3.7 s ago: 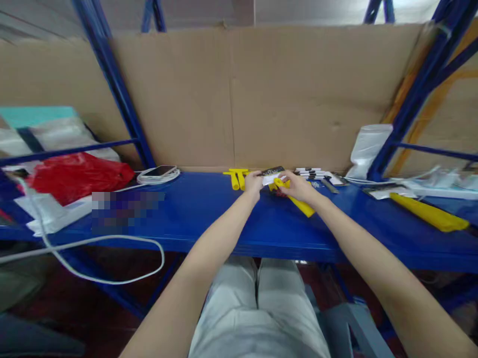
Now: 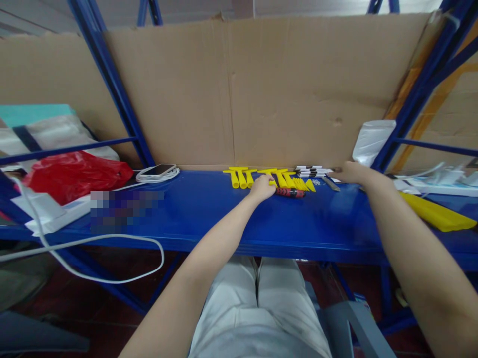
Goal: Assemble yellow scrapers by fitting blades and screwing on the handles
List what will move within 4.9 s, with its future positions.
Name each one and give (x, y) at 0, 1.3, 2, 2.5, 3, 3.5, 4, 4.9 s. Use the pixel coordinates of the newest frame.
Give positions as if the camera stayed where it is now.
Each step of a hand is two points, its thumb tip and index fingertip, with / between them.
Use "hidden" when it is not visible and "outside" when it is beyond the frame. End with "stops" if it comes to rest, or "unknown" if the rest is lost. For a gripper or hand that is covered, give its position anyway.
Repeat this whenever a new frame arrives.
yellow T-shaped scraper handle: (264, 174) (264, 174) (255, 174) (272, 160) (289, 169) (283, 177) (270, 180) (254, 187)
left hand: (272, 186)/(276, 183) (275, 186)/(273, 177) (257, 175)/(253, 165) (265, 165)/(266, 156) (280, 175)/(282, 168) (281, 185)/(278, 177) (276, 177)/(275, 176) (270, 176)/(268, 174)
right hand: (326, 173)/(328, 171) (291, 189)/(286, 188) (288, 186)/(283, 186) (290, 182)/(289, 168) (293, 176)/(303, 156) (288, 182)/(288, 163) (278, 190)/(272, 170) (279, 189)/(274, 169)

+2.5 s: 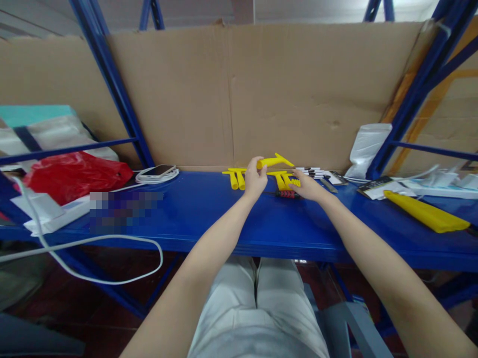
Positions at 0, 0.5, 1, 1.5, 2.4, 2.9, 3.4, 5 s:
yellow T-shaped scraper handle: (271, 162) (288, 171) (282, 179) (269, 182) (253, 189) (249, 189) stops
left hand: (265, 167)/(265, 158) (279, 177)/(281, 170) (280, 186)/(277, 179) (275, 179)/(274, 178) (269, 178)/(267, 176) stops
right hand: (289, 184)/(288, 170) (292, 177)/(302, 158) (287, 184)/(287, 164) (277, 192)/(271, 172) (278, 190)/(274, 171) (282, 188)/(277, 168) (322, 181)/(335, 181) unknown

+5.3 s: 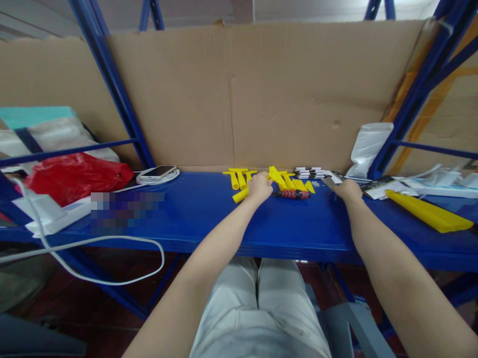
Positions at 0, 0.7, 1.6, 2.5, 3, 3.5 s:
gray metal scraper blade: hidden (310, 167) (282, 173) (286, 175) stops
left hand: (270, 181)/(270, 178) (270, 182)/(270, 178) (275, 181)/(275, 172) (278, 184)/(286, 177) stops

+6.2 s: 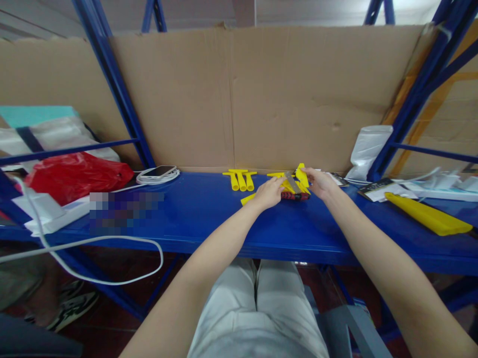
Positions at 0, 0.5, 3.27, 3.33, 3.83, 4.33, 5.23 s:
yellow plastic clamp plate: (302, 176) (296, 186) (291, 183) stops
right hand: (300, 169)/(303, 170) (290, 174)/(297, 177) (316, 184)/(316, 186) (316, 185)/(316, 186) (313, 186)/(313, 188) (310, 188)/(310, 189) (309, 190)/(309, 191)

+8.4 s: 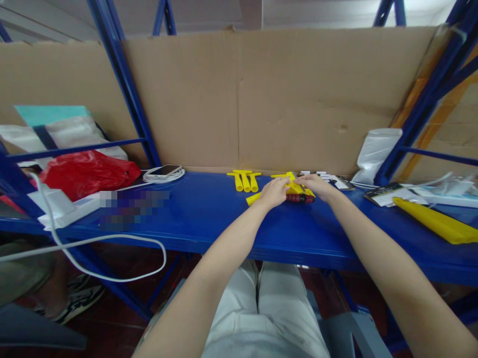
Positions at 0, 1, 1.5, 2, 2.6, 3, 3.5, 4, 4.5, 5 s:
yellow T-shaped scraper handle: (259, 197) (256, 197) (257, 196) (256, 197) (256, 197) (257, 197) (268, 205) stops
yellow plastic clamp plate: (294, 185) (292, 187) (292, 186) (292, 187) (292, 187) (288, 181) (284, 176) (282, 176) stops
right hand: (293, 182)/(293, 186) (287, 181)/(290, 185) (311, 177)/(309, 180) (332, 192)/(328, 188) (330, 191)/(330, 193) (331, 192)/(328, 190) (329, 189)/(328, 187) (296, 179)/(296, 182) (291, 180)/(293, 183) (295, 181)/(298, 181)

